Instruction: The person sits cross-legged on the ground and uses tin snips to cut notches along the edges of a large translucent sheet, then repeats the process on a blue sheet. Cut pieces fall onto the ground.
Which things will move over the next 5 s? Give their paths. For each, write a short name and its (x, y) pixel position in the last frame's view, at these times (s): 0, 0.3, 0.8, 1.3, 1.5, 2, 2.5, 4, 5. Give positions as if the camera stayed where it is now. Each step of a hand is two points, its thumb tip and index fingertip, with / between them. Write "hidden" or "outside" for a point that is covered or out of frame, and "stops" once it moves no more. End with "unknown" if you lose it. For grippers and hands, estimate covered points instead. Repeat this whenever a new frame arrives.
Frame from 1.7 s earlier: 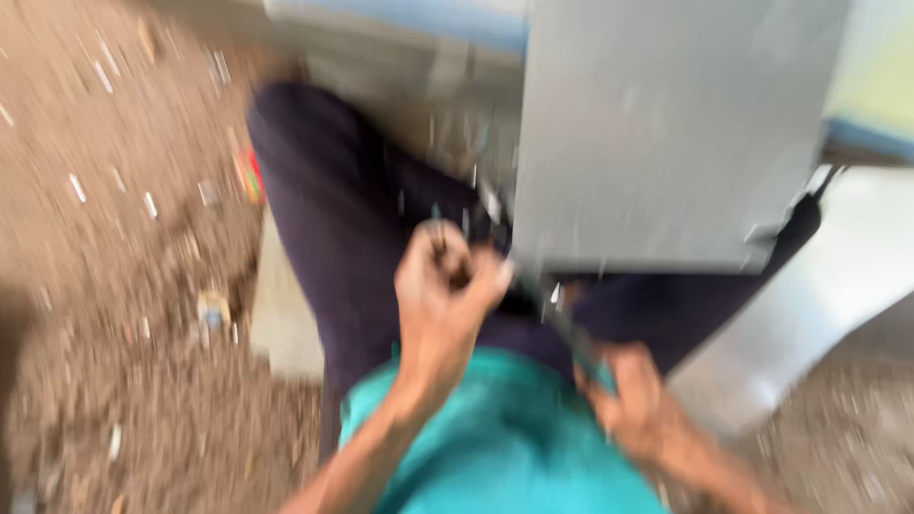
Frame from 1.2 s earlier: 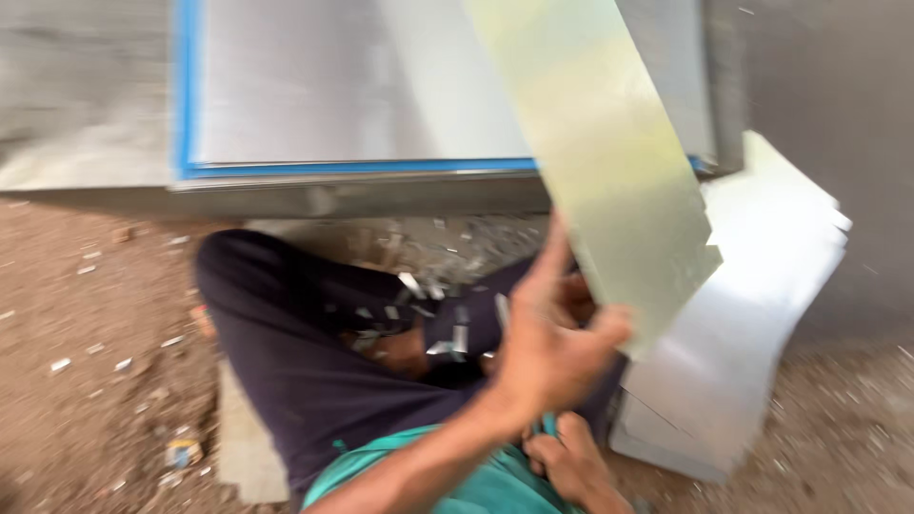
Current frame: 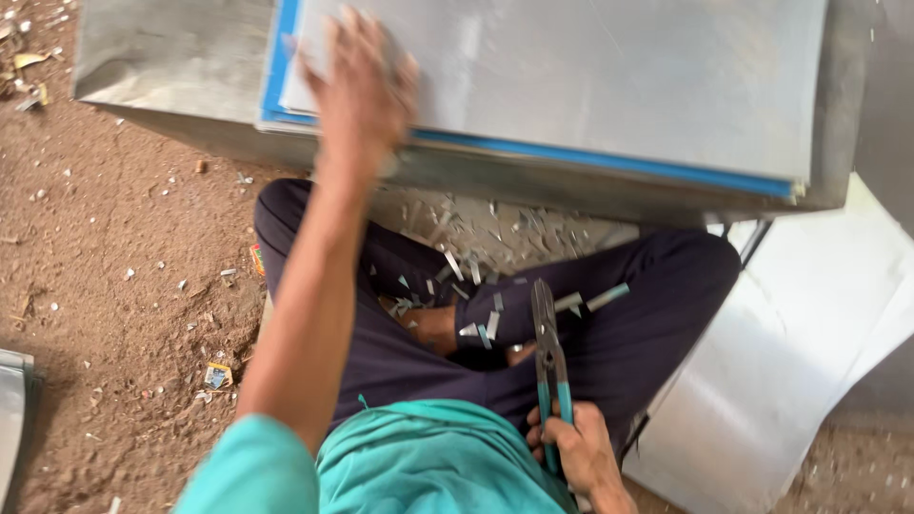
tin snips with teal handles: (550, 364) (569, 369) (527, 350) (539, 354) (530, 354) (574, 363) (582, 361) (595, 371) (493, 330)
silver metal sheet with shoe print: (571, 71) (575, 111) (536, 165) (529, 195) (535, 201) (462, 235) (460, 239) (508, 246) (370, 207)
left hand: (427, 58)/outside (422, 221)/(391, 190) (459, 272)/(462, 243) (459, 227)/(456, 264) (437, 210)/(436, 265) (547, 281)/(556, 282) (549, 293)/(555, 286) (583, 310)/(585, 308) (392, 289)/(377, 245)
right hand: (551, 428)/(534, 423) (561, 436)/(548, 424) (521, 438)/(511, 402) (543, 426)/(535, 421) (544, 418)/(537, 412) (536, 455)/(528, 397) (560, 443)/(551, 413) (551, 452)/(543, 430) (513, 402)/(500, 363)

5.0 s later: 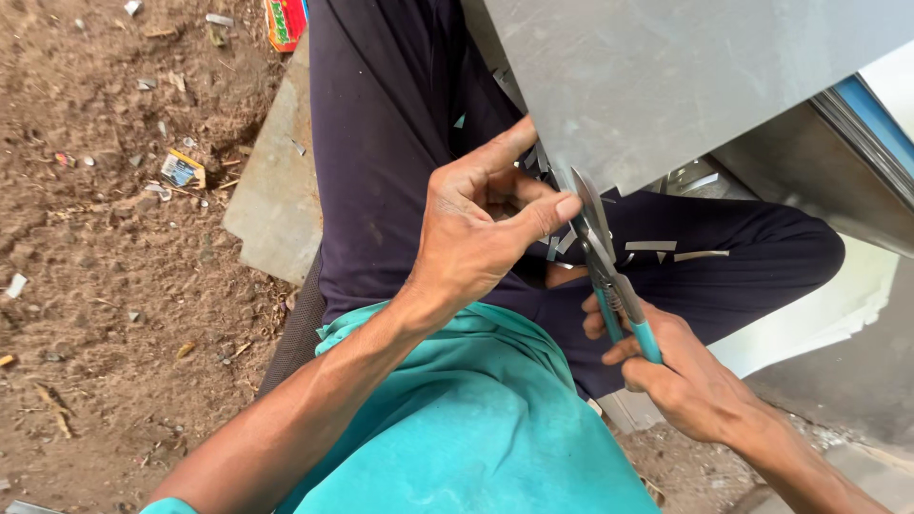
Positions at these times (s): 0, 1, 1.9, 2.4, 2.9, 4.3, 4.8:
tin snips with teal handles: (607, 271) (675, 346) (620, 296) (596, 333) (631, 340) (646, 325) (639, 331)
silver metal sheet with shoe print: (671, 71) (705, 149) (813, 210) (877, 171) outside outside (838, 116)
left hand: (571, 203)/(545, 111) (635, 257)/(642, 235) (628, 226)/(587, 198) (798, 49)/(736, 119) (664, 109)/(650, 116) outside/(720, 33) (733, 204)/(709, 210)
right hand: (629, 371)/(591, 305) (667, 415)/(658, 411) (634, 378)/(616, 357) (595, 401)/(592, 395) (610, 405)/(604, 395) (654, 387)/(648, 386) (632, 390)/(617, 364)

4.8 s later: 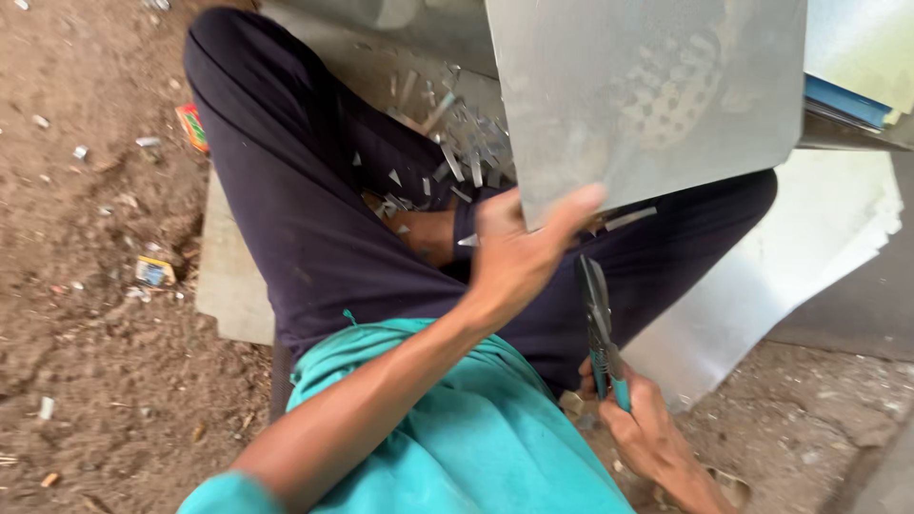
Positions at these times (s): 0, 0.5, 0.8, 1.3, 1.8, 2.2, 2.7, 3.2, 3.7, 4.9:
tin snips with teal handles: (601, 336) (607, 309) (603, 310) (594, 310) (631, 311) (631, 307) (593, 355) (534, 257) (551, 258) (622, 295)
silver metal sheet with shoe print: (650, 93) (658, 129) (655, 146) (661, 148) (543, 99) (544, 127) (574, 116) (511, 74) (517, 69) (532, 50)
left hand: (589, 196)/(584, 206) (559, 218)/(568, 184) (565, 217)/(574, 184) (581, 119)/(568, 151) (655, 212)/(644, 208) (653, 224)/(645, 219) (583, 160)/(566, 162) (448, 179)/(451, 178) (458, 174)/(461, 178) (478, 173)/(463, 131)
right hand: (604, 399)/(590, 374) (605, 387)/(584, 357) (603, 382)/(586, 368) (604, 379)/(592, 377) (598, 384)/(583, 349) (602, 380)/(586, 358) (593, 415)/(579, 406) (556, 345)/(519, 288) (564, 329)/(555, 315) (601, 364)/(585, 355)

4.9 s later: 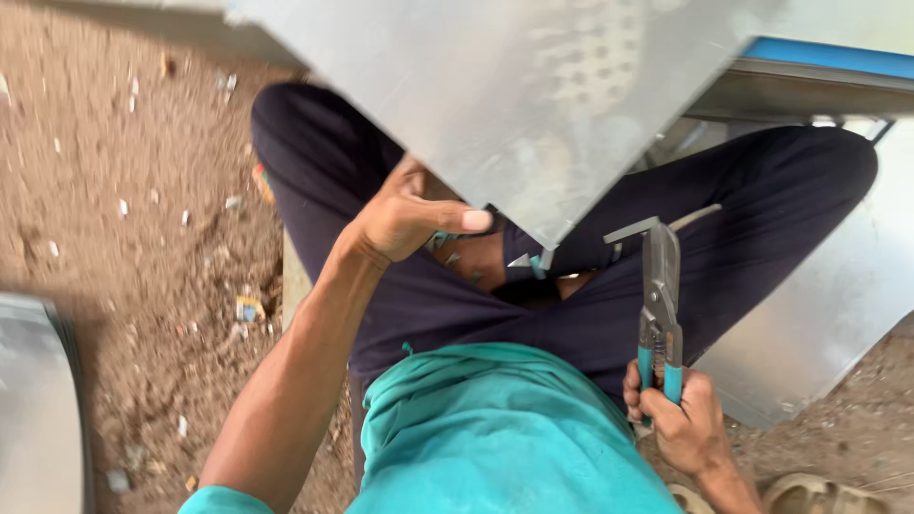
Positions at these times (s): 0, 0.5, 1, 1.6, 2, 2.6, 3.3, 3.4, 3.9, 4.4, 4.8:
tin snips with teal handles: (660, 314) (662, 303) (664, 280) (651, 329) (637, 292) (619, 327) (631, 327) (626, 318) (581, 267) (562, 264) (567, 283)
silver metal sheet with shoe print: (514, 93) (493, 53) (498, 113) (501, 55) (482, 84) (474, 78) (522, 39) (524, 31) (492, 43) (478, 18) outside
left hand: (480, 220)/(462, 179) (656, 187)/(639, 167) (673, 219)/(662, 210) (673, 195)/(651, 172) (660, 221)/(639, 204) (675, 244)/(645, 205) (495, 170)/(485, 180) (494, 178)/(475, 183) (446, 205)/(438, 159) (445, 206)/(409, 177) (373, 69)/(405, 69)
right hand: (646, 392)/(628, 383) (634, 382)/(606, 324) (629, 366)/(604, 326) (627, 408)/(599, 355) (620, 387)/(596, 339) (609, 409)/(584, 375) (642, 415)/(613, 382) (640, 409)/(610, 374) (616, 362)/(584, 316) (594, 330)/(592, 321) (592, 344)/(588, 340)

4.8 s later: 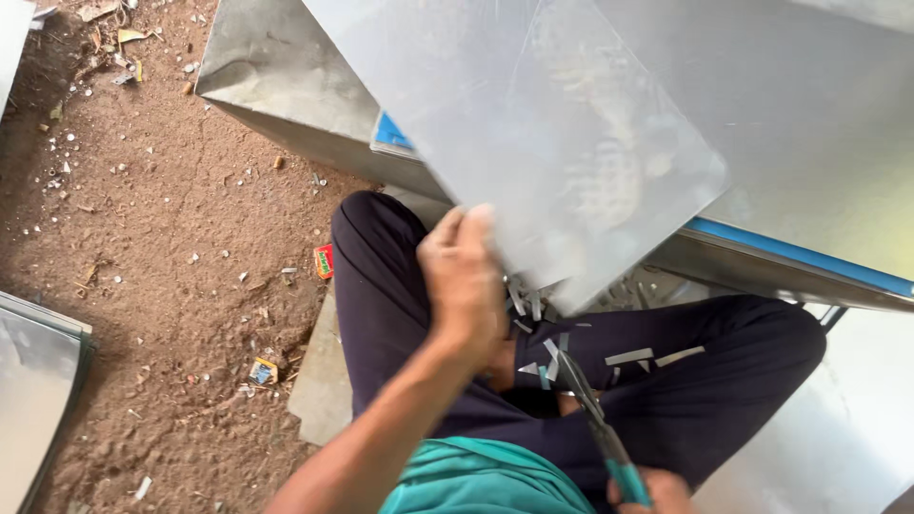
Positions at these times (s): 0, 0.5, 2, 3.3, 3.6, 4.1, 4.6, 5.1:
tin snips with teal handles: (600, 425) (601, 431) (606, 421) (604, 369) (682, 443) (642, 426) (634, 421) (672, 478)
silver metal sheet with shoe print: (521, 128) (665, 193) (855, 452) stops
smudged silver metal sheet: (793, 128) (793, 128) (735, 190) (490, 199) (574, 189) (694, 251) (682, 263) (592, 251)
left hand: (515, 217)/(531, 221) (478, 273)/(510, 284) (547, 251)/(542, 230) (428, 245)/(432, 263) (491, 212)/(504, 251) (593, 318)/(599, 307) (592, 306)/(596, 306) (659, 351)/(660, 356)
right hand: (618, 497)/(614, 492) (605, 502)/(595, 505) (606, 489)/(590, 480) (664, 418)/(662, 422) outside outside/(601, 476) (622, 499)/(609, 488) outside/(614, 500)

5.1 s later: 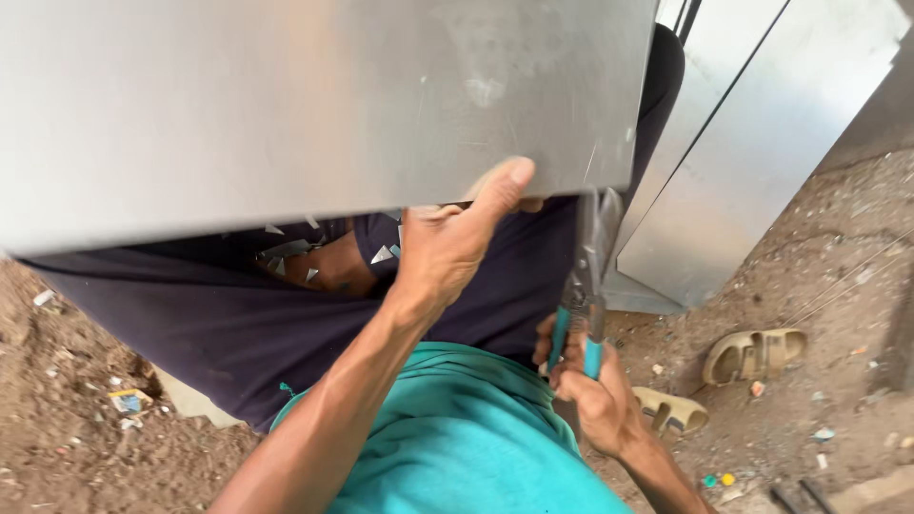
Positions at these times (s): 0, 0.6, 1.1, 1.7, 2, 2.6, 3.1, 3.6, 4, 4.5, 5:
tin snips with teal handles: (586, 286) (568, 251) (538, 295) (430, 255) (455, 248) (466, 230) (554, 248) (526, 232) (531, 206) (551, 261) (505, 228)
smudged silver metal sheet: (328, 107) (350, 122) (277, 116) (205, 75) (244, 63) (211, 39) (249, 46) (265, 83) (262, 84) (235, 51) (174, 73)
left hand: (515, 181)/(521, 179) (531, 172)/(529, 156) (230, 203)/(231, 203) (249, 251)/(215, 256) (274, 241)/(245, 239) (259, 230)/(226, 212) (277, 190)/(287, 138) (501, 142)/(497, 136) (495, 143)/(491, 136) (459, 180)/(441, 180) (448, 155)/(428, 149)
right hand: (563, 379)/(540, 334) (559, 337)/(543, 327) (563, 380)/(534, 346) (472, 350)/(441, 295) (486, 317)/(481, 311) (498, 288)/(502, 285) (563, 327)/(553, 323) (503, 331)/(476, 277) (515, 307)/(496, 283) (533, 352)/(510, 309) (505, 334)/(478, 285)

